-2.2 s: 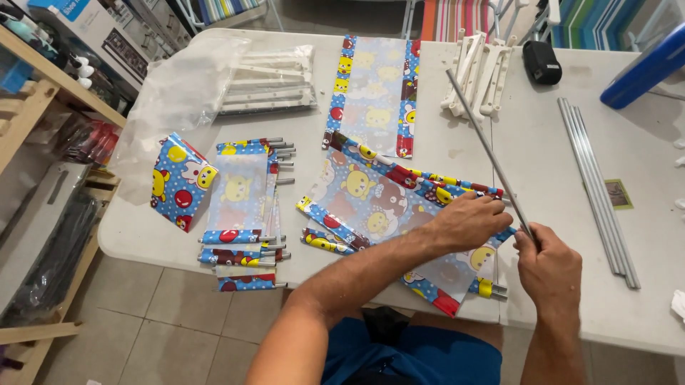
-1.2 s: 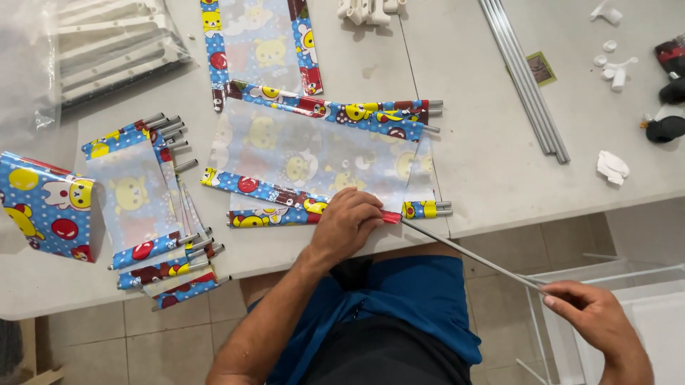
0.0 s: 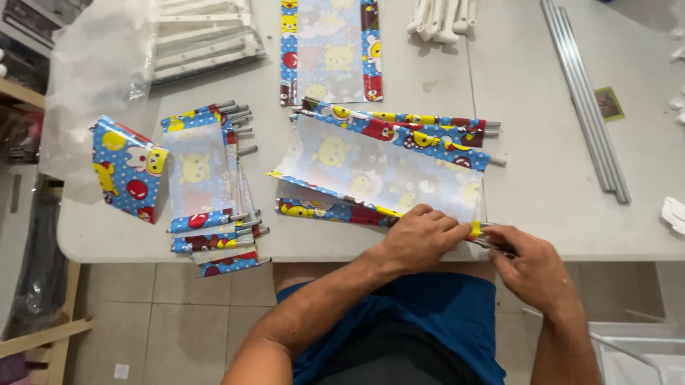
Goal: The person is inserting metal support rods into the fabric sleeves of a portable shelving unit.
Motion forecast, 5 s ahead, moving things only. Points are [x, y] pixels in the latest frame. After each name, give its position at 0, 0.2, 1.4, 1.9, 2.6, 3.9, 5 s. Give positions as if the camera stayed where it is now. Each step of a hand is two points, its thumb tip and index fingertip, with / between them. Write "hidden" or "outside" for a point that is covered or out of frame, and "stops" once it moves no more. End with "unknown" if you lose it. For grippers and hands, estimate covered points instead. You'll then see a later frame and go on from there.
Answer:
blue cartoon-print fabric panel: [385, 171] [359, 172] [336, 179] [412, 163] [507, 168] stops
blue cartoon-print fabric panel: [330, 51] [330, 51] [330, 51] [330, 51] [340, 5] [355, 190] [330, 180]
silver metal rod: [487, 242] [478, 229] [400, 214] hidden hidden hidden hidden
silver metal rod: [574, 96] [574, 96] [574, 96] [574, 96] [575, 80] [580, 94] [511, 233]
silver metal rod: [579, 96] [579, 96] [579, 96] [579, 96] [579, 81] [586, 91] [555, 206]
left hand: [453, 236]/[456, 230] [428, 218]/[426, 213] [429, 220]/[428, 223] [390, 83]/[371, 65] [324, 28]/[335, 18] [337, 178]/[354, 174] [411, 169]/[419, 179]
right hand: [494, 252]/[488, 230] [520, 247]/[526, 239] [479, 225]/[484, 210] [484, 212]/[497, 206] [579, 159]/[594, 153] [583, 168]/[590, 162] [593, 276]/[592, 271]

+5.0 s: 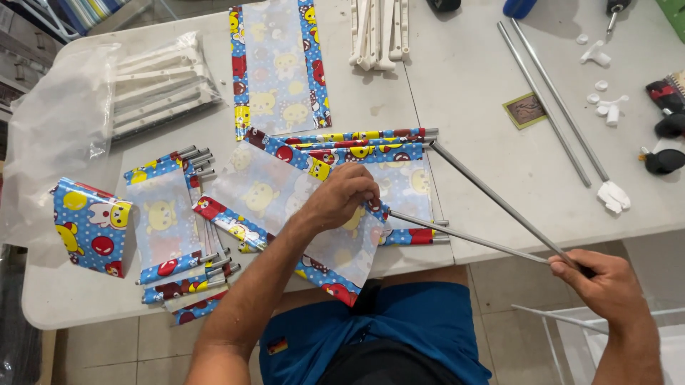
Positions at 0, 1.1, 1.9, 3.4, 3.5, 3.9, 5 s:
blue cartoon-print fabric panel: [291, 212] [295, 209] [307, 213] [322, 197] [326, 196] [333, 193] [324, 193]
silver metal rod: [471, 237] [482, 226] [455, 204] hidden hidden hidden hidden
silver metal rod: [505, 206] [498, 206] [443, 169] [486, 170] [478, 237] [503, 286] [505, 257]
left hand: [367, 190]/[377, 199] [391, 201]/[394, 201] [410, 200]/[411, 193] [400, 210]/[402, 200] [404, 259]/[407, 241] [405, 246]/[403, 244] [399, 244]/[404, 237]
right hand: [554, 267]/[553, 263] [569, 253]/[577, 246] [517, 222]/[521, 213] [539, 243]/[533, 233] [553, 285]/[548, 276] [574, 330]/[573, 326] [589, 274]/[582, 265]

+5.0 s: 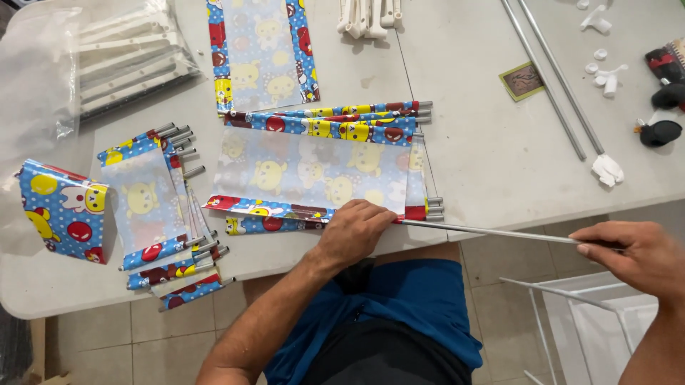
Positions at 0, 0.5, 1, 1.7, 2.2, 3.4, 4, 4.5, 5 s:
blue cartoon-print fabric panel: [312, 171] [326, 179] [337, 177] [330, 172] [334, 180] [380, 138] stops
blue cartoon-print fabric panel: [262, 53] [262, 53] [262, 53] [262, 53] [262, 53] outside [333, 207] [316, 204] [318, 203]
silver metal rod: [498, 233] [442, 212] [367, 201] [358, 196] hidden hidden hidden hidden hidden
silver metal rod: [543, 77] [543, 77] [543, 77] [543, 77] [543, 77] [530, 51] [485, 150] [504, 217] [496, 225]
silver metal rod: [560, 74] [560, 74] [560, 74] [560, 74] [560, 74] [563, 40] [518, 134] [539, 199] [530, 204]
left hand: [391, 223]/[396, 216] [423, 216]/[428, 210] [412, 209]/[407, 203] [403, 209]/[398, 202] [327, 84]/[311, 69] [280, 43]/[277, 47] [249, 229]/[263, 212] [414, 180]/[414, 178] [392, 174]/[394, 183]
right hand: [580, 248]/[572, 240] [449, 220]/[452, 206] [446, 197]/[451, 191] [426, 202]/[433, 191] [415, 218]/[426, 185] [558, 132]/[556, 127] [529, 219]/[522, 221] [568, 264]/[568, 267] [569, 260]/[573, 262]

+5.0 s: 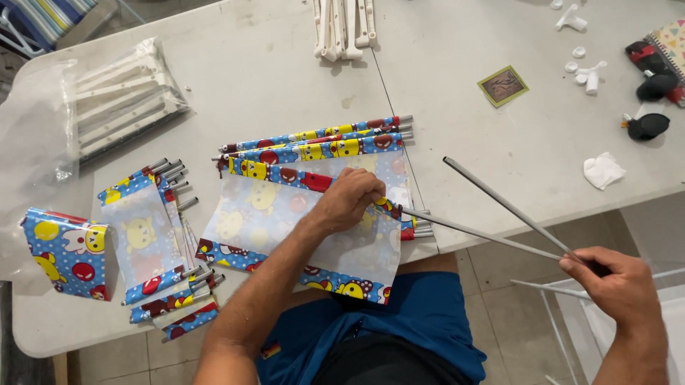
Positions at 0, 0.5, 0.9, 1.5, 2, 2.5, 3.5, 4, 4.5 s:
blue cartoon-print fabric panel: [302, 227] [299, 226] [298, 228] [300, 228] [305, 213] [306, 205] [314, 198] [300, 189] [302, 189]
silver metal rod: [484, 234] [484, 236] [484, 232] [492, 222] [443, 190] [422, 169] [404, 169] hidden hidden
silver metal rod: [514, 212] [517, 214] [520, 214] [509, 200] [385, 153] [399, 109] [369, 107] [484, 250] [460, 264]
left hand: [374, 192]/[377, 201] [372, 191]/[375, 199] [372, 193]/[374, 204] [392, 204]/[396, 198] [411, 178]/[414, 178] [397, 161]/[399, 163] [405, 162]/[406, 159] [380, 256]/[382, 239] [376, 243]/[372, 243]
right hand: [564, 264]/[568, 266] [570, 262]/[576, 258] [571, 256]/[579, 253] [579, 242]/[589, 240] [459, 189]/[464, 185] [460, 165]/[459, 160] [426, 165]/[424, 158] [544, 281]/[537, 269] [518, 292]/[512, 284]

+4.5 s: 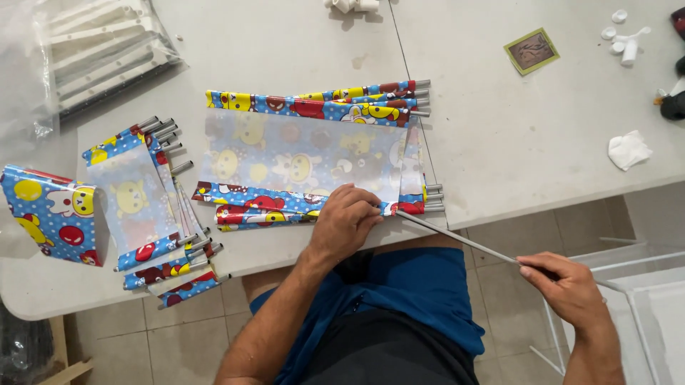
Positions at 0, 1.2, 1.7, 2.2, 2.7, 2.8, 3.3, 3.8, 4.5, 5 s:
blue cartoon-print fabric panel: [305, 155] [335, 172] [335, 171] [330, 178] [309, 165] [298, 152] [286, 102] [239, 52] [224, 35] [224, 35]
stack of cartoon-print panels with rods: [319, 158] [319, 158] [319, 158] [320, 175] [308, 164] [299, 151] [293, 99] [253, 45] [254, 22] [254, 22]
silver metal rod: [469, 242] [381, 201] [358, 204] hidden hidden hidden hidden hidden hidden hidden
left hand: [381, 216]/[377, 216] [396, 207]/[396, 207] [404, 213]/[401, 212] [346, 253]/[332, 228] [292, 226]/[281, 196] [282, 226]/[266, 198] [290, 232]/[273, 209] [296, 236]/[282, 215] [307, 234]/[295, 219] [301, 235]/[289, 221]
right hand: [522, 271]/[517, 262] [460, 208]/[466, 198] [433, 185]/[439, 185] [358, 149]/[353, 97] [348, 175]/[343, 153] [332, 161]/[334, 140] [315, 99]/[313, 83] [277, 65]/[290, 44] outside outside

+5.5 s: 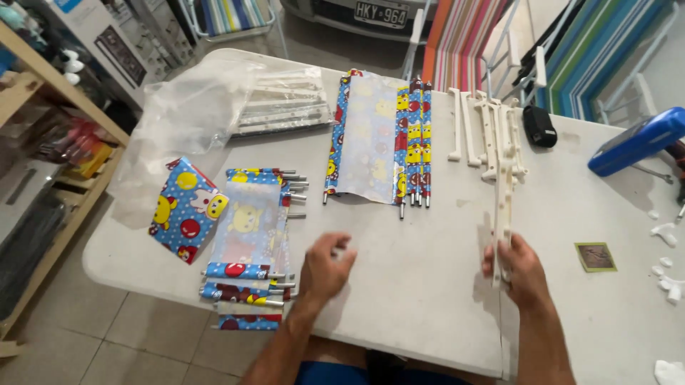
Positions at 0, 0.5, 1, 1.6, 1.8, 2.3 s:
blue cartoon-print fabric panel: [367, 139] [370, 136] [375, 142] [383, 146] [392, 130] [475, 207]
white plastic side bracket: [503, 222] [519, 270] [506, 270] [508, 272] [507, 273] [556, 287]
left hand: [352, 250]/[349, 236] [335, 168]/[327, 160] [339, 171]/[330, 166] [362, 161]/[359, 158] [390, 158]/[386, 147] [400, 247]/[417, 240]
right hand: [501, 240]/[498, 244] [508, 297]/[502, 290] [503, 296]/[496, 291] [503, 298]/[496, 293] [503, 300]/[497, 295] [544, 308]/[540, 300]

